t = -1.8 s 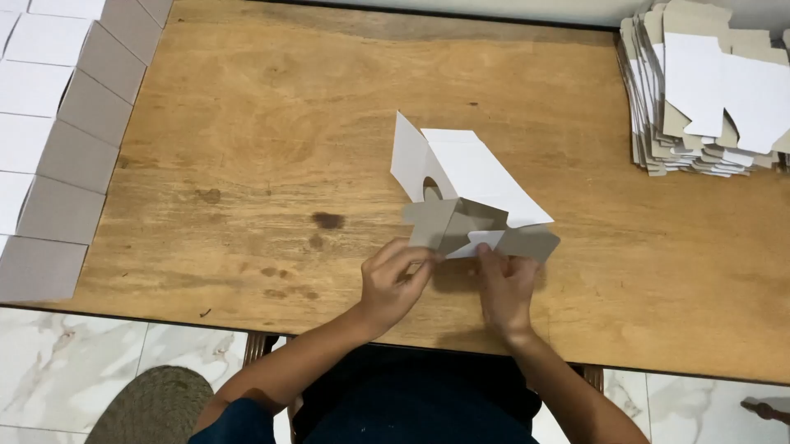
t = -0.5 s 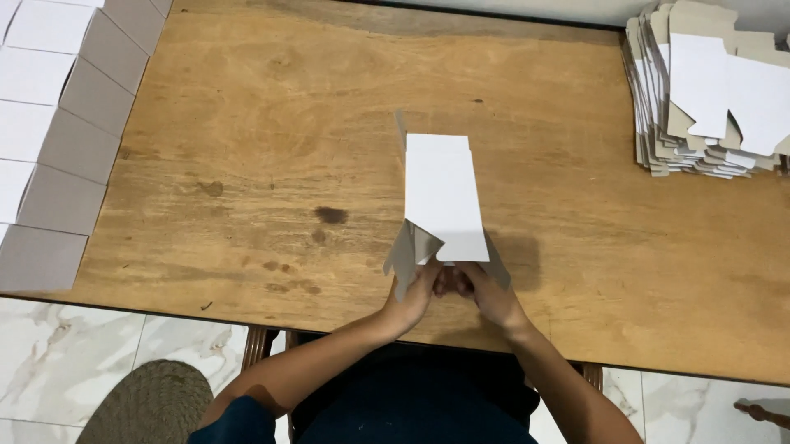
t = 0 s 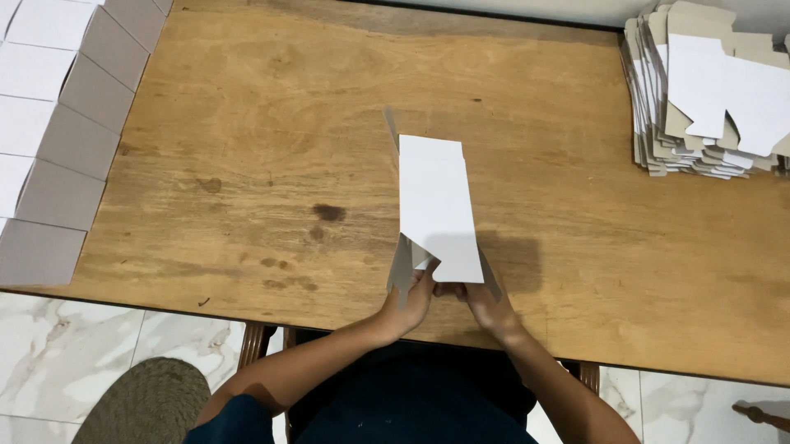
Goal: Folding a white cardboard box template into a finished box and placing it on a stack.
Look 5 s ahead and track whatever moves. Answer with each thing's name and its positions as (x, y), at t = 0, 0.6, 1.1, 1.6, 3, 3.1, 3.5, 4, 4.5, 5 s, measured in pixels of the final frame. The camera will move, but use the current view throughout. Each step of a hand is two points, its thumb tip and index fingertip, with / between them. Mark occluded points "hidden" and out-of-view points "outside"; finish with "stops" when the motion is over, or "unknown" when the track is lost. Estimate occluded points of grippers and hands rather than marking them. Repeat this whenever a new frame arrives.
white cardboard box template: (437, 211) (461, 207) (450, 209) (476, 211) (468, 208) (469, 208) (479, 209) (450, 216) (478, 218) (452, 217)
left hand: (450, 251)/(463, 288) (433, 245)/(434, 263) (405, 238)/(395, 240) (412, 258)/(420, 219) (446, 257)/(424, 233) (444, 254)/(423, 229) (438, 262)/(410, 219) (425, 271)/(429, 232) (430, 278)/(441, 255) (416, 274)/(445, 248)
right hand: (454, 259)/(441, 256) (470, 259)/(515, 230) (460, 286)/(485, 251) (506, 284)/(523, 228) (482, 251)/(530, 262) (482, 251)/(537, 263) (472, 247)/(478, 241) (476, 268)/(471, 280) (462, 262)/(463, 279) (475, 258)/(466, 283)

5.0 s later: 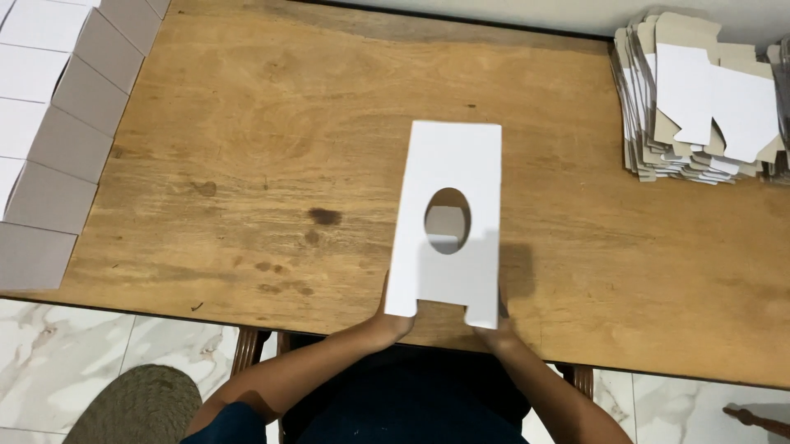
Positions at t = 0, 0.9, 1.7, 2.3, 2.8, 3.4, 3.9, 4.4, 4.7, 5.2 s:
white cardboard box template: (448, 221) (455, 220) (426, 202) (416, 192) (400, 200) (435, 194) (422, 199) (406, 218) (399, 182) (405, 191)
left hand: (413, 277)/(442, 252) (410, 263)/(436, 260) (418, 249)/(409, 219) (445, 264)/(405, 209) (421, 247)/(404, 233) (396, 240)/(398, 224) (400, 241)/(413, 241) (428, 265)/(435, 250) (422, 260)/(400, 231) (424, 263)/(389, 227)
right hand: (471, 262)/(462, 286) (466, 267)/(463, 273) (469, 252)/(495, 228) (455, 272)/(487, 228) (456, 260)/(457, 247) (484, 249)/(481, 262) (465, 262)/(477, 238) (446, 268)/(447, 253) (451, 262)/(436, 264) (448, 266)/(450, 241)

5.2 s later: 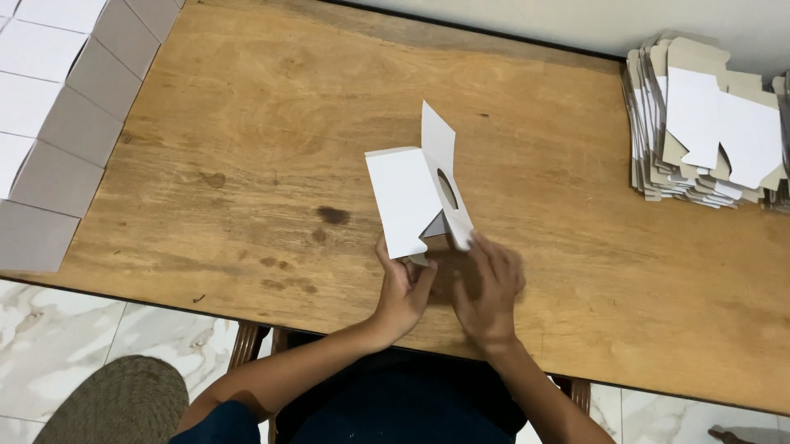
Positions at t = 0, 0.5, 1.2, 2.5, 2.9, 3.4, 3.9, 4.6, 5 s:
white cardboard box template: (418, 195) (454, 216) (473, 231) (465, 238) (460, 234) (457, 232) (456, 233) (468, 234) (433, 225)
left hand: (433, 267)/(401, 230) (416, 248)/(395, 224) (437, 278)/(427, 224) (441, 290)/(415, 229) (435, 281)/(416, 229) (431, 271)/(417, 225) (435, 280)/(418, 225) (444, 292)/(422, 226) (460, 299)/(437, 250)
right hand: (458, 272)/(461, 247) (472, 279)/(498, 282) (465, 264)/(451, 276) (455, 279)/(442, 295) (456, 267)/(458, 296) (450, 269)/(464, 294) (450, 272)/(456, 300) (461, 271)/(443, 279) (455, 288)/(457, 290)

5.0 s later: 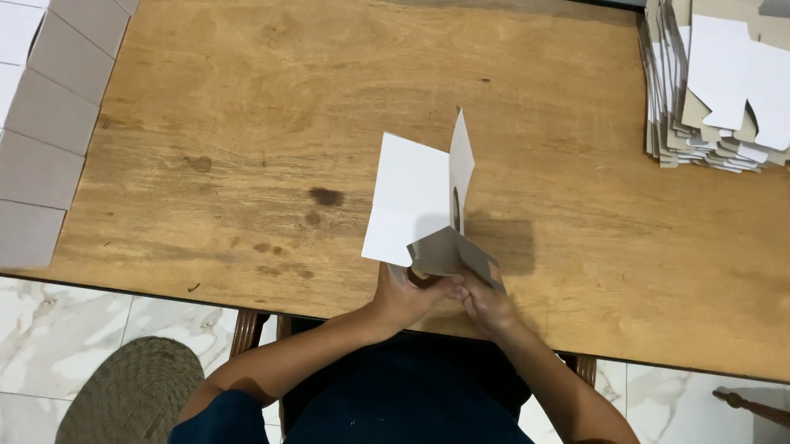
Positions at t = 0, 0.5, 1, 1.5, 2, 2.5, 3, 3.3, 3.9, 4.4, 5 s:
white cardboard box template: (428, 205) (435, 192) (479, 212) (551, 210) (491, 208) (482, 215) (477, 215) (467, 209) (471, 214) (449, 209) (451, 206)
left hand: (459, 282)/(434, 232) (439, 264)/(426, 219) (415, 251)/(408, 229) (405, 237)/(402, 223) (443, 265)/(423, 210) (421, 260)/(416, 208) (422, 260)/(417, 209) (435, 267)/(425, 220) (443, 273)/(429, 219) (449, 277)/(420, 214) (439, 262)/(412, 216)
right hand: (453, 270)/(456, 272) (456, 257)/(501, 224) (483, 277)/(487, 251) (498, 243)/(505, 222) (475, 264)/(463, 225) (531, 275)/(470, 234) (532, 248)/(464, 223) (518, 240)/(458, 224) (504, 251)/(503, 213) (530, 245)/(505, 250) (522, 236)/(503, 244)

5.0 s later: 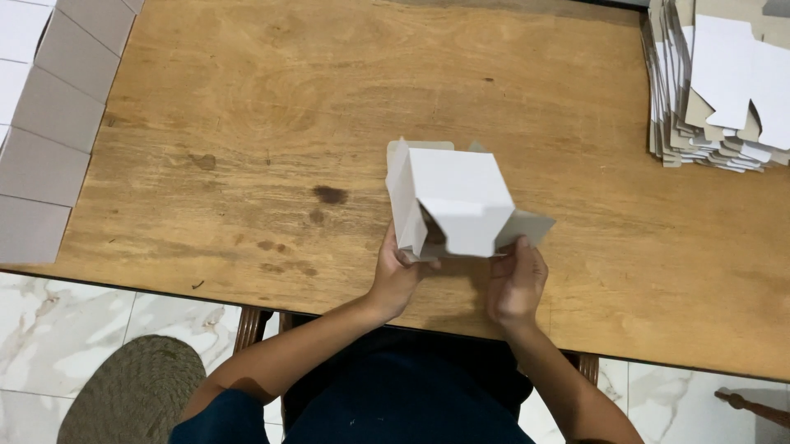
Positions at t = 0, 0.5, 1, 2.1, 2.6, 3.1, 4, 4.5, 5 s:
white cardboard box template: (454, 203) (450, 207) (456, 206) (465, 214) (464, 214) (470, 222) (457, 206) (446, 214) (449, 224)
left hand: (441, 259)/(415, 214) (421, 283)/(402, 192) (375, 226)/(417, 201) (384, 230)/(425, 217) (438, 236)/(428, 210) (444, 244)/(426, 217) (433, 233)/(420, 211) (408, 226)/(420, 221) (420, 237)/(430, 239)
right hand: (525, 234)/(506, 242) (523, 251)/(508, 265) (522, 246)/(504, 245) (495, 252)/(523, 234) (482, 245)/(509, 218) (481, 260)/(526, 248) (499, 257)/(487, 256) (484, 248)/(494, 223) (480, 248)/(477, 244)

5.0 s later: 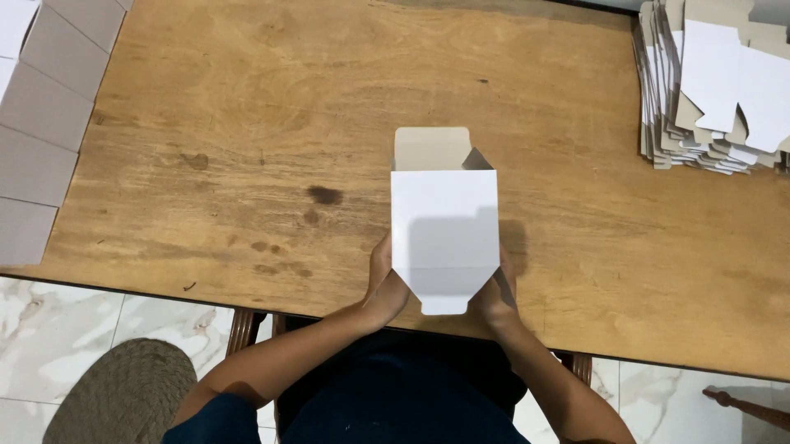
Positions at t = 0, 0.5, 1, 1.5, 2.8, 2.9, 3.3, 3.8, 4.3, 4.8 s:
white cardboard box template: (444, 224) (437, 230) (456, 224) (445, 219) (442, 205) (441, 202) (421, 207) (427, 215) (439, 200) (444, 200)
left hand: (416, 238)/(426, 240) (413, 241)/(424, 257) (420, 244)/(436, 267) (415, 261)/(427, 279) (422, 244)/(419, 228) (419, 243)/(418, 229) (435, 263)/(438, 261) (456, 291)/(435, 241) (443, 282)/(446, 231) (447, 252)/(433, 230)
right hand: (475, 249)/(472, 244) (449, 278)/(453, 255) (452, 275)/(451, 258) (456, 277)/(451, 264) (441, 253)/(518, 226) (444, 259)/(491, 227) (456, 267)/(490, 225) (503, 246)/(502, 266) (457, 249)/(468, 245) (481, 259)/(481, 249)

